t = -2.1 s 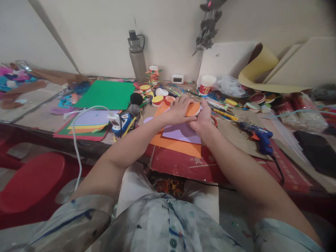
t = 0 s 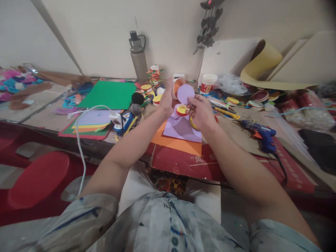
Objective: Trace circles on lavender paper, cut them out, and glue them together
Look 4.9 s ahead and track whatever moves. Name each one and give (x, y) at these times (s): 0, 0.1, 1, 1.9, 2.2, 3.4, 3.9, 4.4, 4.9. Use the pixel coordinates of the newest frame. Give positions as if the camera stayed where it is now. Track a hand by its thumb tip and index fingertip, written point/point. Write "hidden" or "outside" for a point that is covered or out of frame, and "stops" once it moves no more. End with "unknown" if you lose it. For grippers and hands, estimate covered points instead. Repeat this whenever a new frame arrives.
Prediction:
lavender paper circle: (185, 94) (188, 94) (152, 121) (184, 96) (188, 99) hidden (193, 103) (199, 91) (191, 94)
orange paper circle: hidden (177, 90) hidden hidden (188, 103) (188, 103) (186, 101) (184, 99) (181, 106)
yellow paper circle: hidden hidden hidden (178, 106) (181, 111) (167, 113) hidden hidden hidden
right hand: (187, 96)/(192, 97) (190, 95)/(195, 97) (162, 123)/(160, 114) (184, 103)/(180, 102) (185, 105)/(186, 104) (188, 100)/(190, 100) (193, 92)/(193, 99) (204, 90)/(205, 98) (192, 88)/(196, 99)

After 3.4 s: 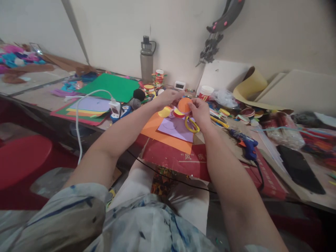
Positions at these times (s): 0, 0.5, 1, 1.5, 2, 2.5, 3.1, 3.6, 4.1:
lavender paper circle: hidden (190, 107) (196, 97) (188, 98) (186, 101) (186, 99) (188, 100) (190, 105) (187, 101)
blue hot glue gun: (248, 143) (248, 143) (248, 143) (248, 143) (248, 143) (248, 143) (246, 139) (250, 140) (296, 125)
right hand: (186, 103)/(187, 104) (191, 98)/(190, 103) (201, 97)/(200, 104) (190, 92)/(192, 104) (190, 91)/(190, 106) (202, 100)/(201, 104) (244, 147)/(251, 152) (245, 148)/(250, 148) (268, 134)/(276, 129)

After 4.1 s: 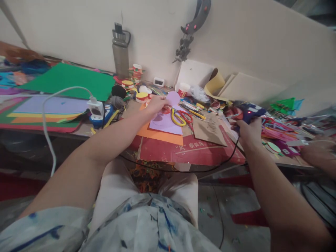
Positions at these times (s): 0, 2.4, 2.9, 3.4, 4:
lavender paper circle: (173, 99) (162, 93) (165, 95) stops
blue hot glue gun: (249, 113) (186, 94) (185, 96) stops
left hand: (173, 104)/(169, 103) (159, 98)/(160, 97) (166, 101)/(167, 101) stops
right hand: (232, 121)/(236, 117) (179, 103)/(181, 97) unknown

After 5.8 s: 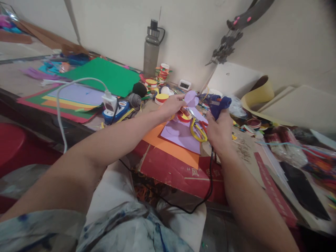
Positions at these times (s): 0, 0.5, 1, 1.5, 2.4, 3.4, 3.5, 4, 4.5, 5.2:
lavender paper circle: (191, 99) (188, 93) (191, 95) (193, 102) (189, 92) (194, 102) (194, 103) (189, 91) (191, 96) (189, 92)
left hand: (187, 106)/(194, 104) (185, 102)/(192, 97) (187, 105)/(195, 102) (191, 108)/(198, 105) (188, 101)/(193, 94) (189, 109)/(196, 97) (188, 109)/(195, 97) (186, 101)/(189, 94) (191, 104)/(195, 96) (186, 102)/(192, 94)
right hand: (207, 112)/(210, 107) (204, 112)/(208, 107) (200, 113)/(203, 109) (207, 110)/(210, 107) (206, 111)/(210, 107) (204, 110)/(208, 107) (203, 111)/(208, 107) (200, 113)/(204, 108) (205, 111)/(209, 106) (200, 111)/(205, 107)

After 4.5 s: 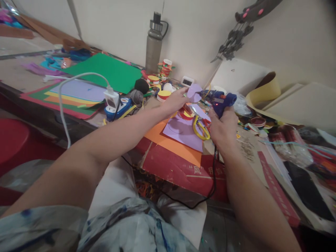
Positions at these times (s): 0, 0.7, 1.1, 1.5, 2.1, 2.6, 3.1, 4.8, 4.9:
blue hot glue gun: (223, 102) (218, 102) (219, 102) (221, 101) (222, 102) (219, 101) (217, 101) (260, 158) (260, 158)
left hand: (194, 101)/(198, 93) (189, 99)/(195, 91) (192, 102)/(198, 93) (192, 101)/(197, 91) (189, 98)/(193, 87) (188, 98)/(195, 91) (191, 101)/(197, 100) (187, 100)/(188, 95) (189, 99)/(190, 94)

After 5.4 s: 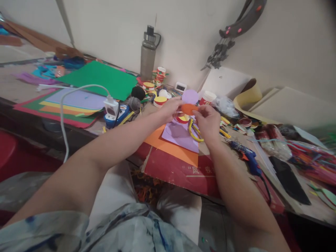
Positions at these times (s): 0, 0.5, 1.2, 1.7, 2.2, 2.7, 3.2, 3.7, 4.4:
lavender paper circle: (190, 97) (196, 101) hidden hidden hidden hidden hidden hidden hidden
orange paper circle: (188, 109) (199, 105) (199, 107) (197, 110) (200, 109) (198, 111) (197, 114) (196, 117) (197, 118)
left hand: (186, 106)/(187, 102) (192, 113)/(198, 108) (199, 115)/(202, 109) (196, 113)/(192, 113) (200, 114)/(196, 112) (200, 116)/(193, 114) (201, 116)/(194, 116) (204, 120)/(196, 121) (204, 121)/(198, 121)
right hand: (192, 110)/(196, 112) (199, 106)/(206, 111) (199, 108)/(207, 109) (198, 106)/(199, 109) (199, 106)/(201, 111) (197, 107)/(200, 112) (197, 109)/(199, 112) (198, 106)/(197, 112) (200, 106)/(200, 114)

